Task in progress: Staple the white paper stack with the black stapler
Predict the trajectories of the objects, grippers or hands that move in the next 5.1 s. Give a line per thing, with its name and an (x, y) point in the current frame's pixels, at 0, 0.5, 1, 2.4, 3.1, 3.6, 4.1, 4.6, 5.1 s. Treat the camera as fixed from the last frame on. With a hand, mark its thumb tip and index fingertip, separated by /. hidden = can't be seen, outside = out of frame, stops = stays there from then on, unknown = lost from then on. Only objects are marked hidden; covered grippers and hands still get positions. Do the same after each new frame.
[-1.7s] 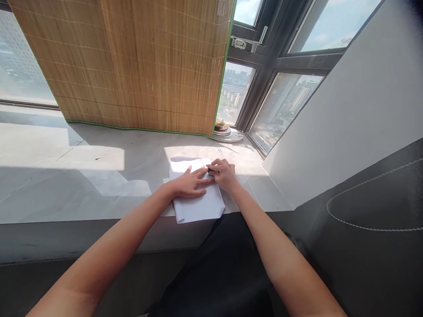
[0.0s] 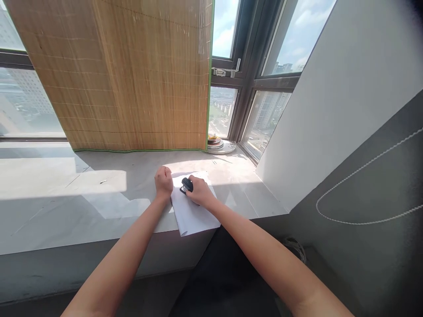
black stapler: (187, 186) (220, 180) (225, 186) (225, 186) (190, 189) stops
white paper stack: (194, 206) (224, 197) (225, 199) (225, 199) (194, 206) stops
left hand: (166, 169)/(170, 175) (166, 172)/(169, 176) (163, 173)/(167, 176) (109, 193)/(109, 192) (175, 194)/(178, 189) (173, 192)/(176, 186) (181, 197)/(180, 190) (181, 202)/(179, 187) (155, 178)/(167, 176)
right hand: (187, 190)/(185, 186) (220, 181)/(222, 177) (214, 171)/(210, 164) (189, 176)/(189, 166) (187, 196)/(192, 188) (194, 192)/(187, 186) (210, 174)/(206, 183) (209, 175)/(207, 181) (194, 194)/(193, 189)

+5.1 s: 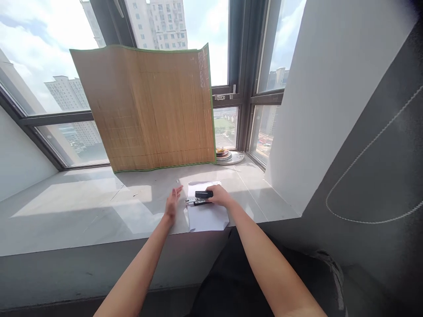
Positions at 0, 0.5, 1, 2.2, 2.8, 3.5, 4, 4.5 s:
black stapler: (203, 197) (181, 200) (197, 186) (207, 194) stops
left hand: (174, 189)/(183, 187) (167, 197)/(175, 189) (168, 198)/(173, 190) (181, 191)/(188, 187) (176, 188)/(176, 194) (179, 187)/(180, 184) (192, 192)/(192, 189) (196, 195)/(198, 194)
right hand: (206, 201)/(205, 197) (188, 197)/(183, 200) (201, 190)/(197, 187) (200, 184)/(198, 181) (229, 177)/(230, 180) (227, 175)/(226, 179) (208, 184)/(208, 188) (210, 187)/(211, 190)

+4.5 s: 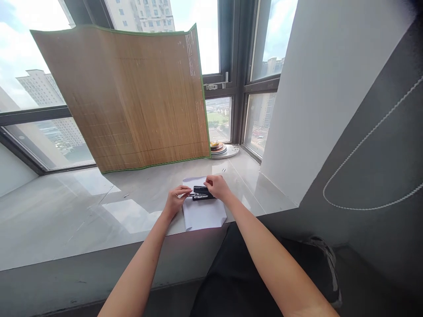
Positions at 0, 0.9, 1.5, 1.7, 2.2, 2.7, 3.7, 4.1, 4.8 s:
left hand: (191, 193)/(193, 191) (192, 195)/(191, 186) (190, 194)/(189, 191) (187, 190)/(187, 188) (187, 189)/(187, 186) (190, 192)/(189, 190) (193, 195)/(194, 193) (192, 193)/(189, 187) (186, 190)/(186, 188)
right hand: (206, 183)/(207, 187) (202, 186)/(204, 186) (201, 194)/(202, 191) (201, 194)/(202, 190) (201, 194)/(202, 191) (201, 195)/(202, 191) (205, 190)/(203, 188) (202, 190)/(197, 185) (196, 193)/(194, 189)

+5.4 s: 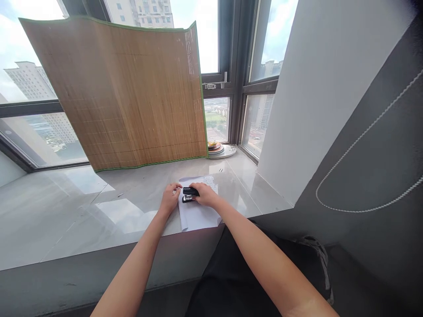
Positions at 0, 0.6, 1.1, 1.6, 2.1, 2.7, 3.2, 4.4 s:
black stapler: (190, 194) (221, 182) (220, 183) (213, 179) (207, 179) (206, 180) (206, 181) (200, 185)
white paper stack: (199, 207) (203, 202) (204, 204) (197, 206) (199, 208) (200, 208) (200, 208) (209, 202)
left hand: (179, 189)/(182, 188) (179, 194)/(184, 189) (182, 195)/(190, 192) (207, 204)/(212, 193) (209, 204)/(211, 195) (210, 201)/(216, 191) unknown
right hand: (193, 199)/(188, 190) (226, 185)/(220, 177) (224, 186)/(220, 178) (219, 185)/(213, 176) (219, 184)/(209, 179) (219, 184)/(209, 179) (219, 186)/(205, 183) (210, 193)/(202, 183)

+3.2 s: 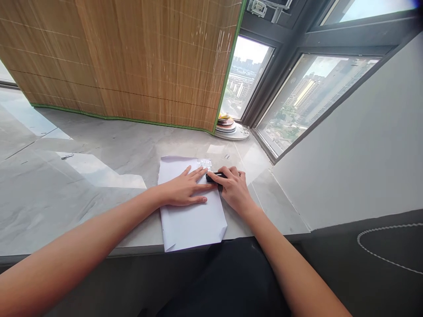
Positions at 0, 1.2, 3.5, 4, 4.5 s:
black stapler: (214, 178) (206, 187) (89, 211) stops
white paper stack: (191, 207) (208, 206) (84, 241) stops
right hand: (223, 181)/(205, 172) (209, 188)/(201, 171) (150, 176)/(151, 175) (138, 172)/(136, 172) (92, 207)/(94, 209)

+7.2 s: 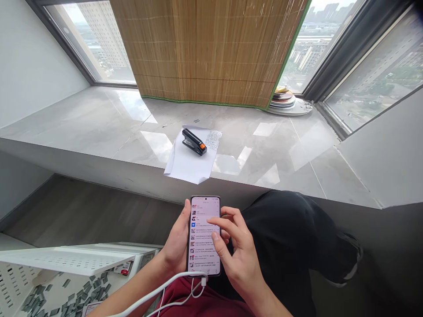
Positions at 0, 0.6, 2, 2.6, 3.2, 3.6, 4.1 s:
black smartphone: (205, 236) (203, 220) (210, 212) (212, 215) (210, 215) (208, 214) (206, 215)
left hand: (191, 200)/(224, 212) (189, 194)/(209, 191) (207, 242)/(212, 196) (203, 241)/(212, 200) (205, 238)/(210, 201) (207, 228)/(207, 200) (205, 235)/(205, 201)
right hand: (215, 234)/(211, 223) (203, 253)/(205, 210) (215, 244)/(211, 203) (212, 225)/(213, 204) (221, 216)/(212, 203) (212, 237)/(210, 205) (208, 233)/(207, 204)

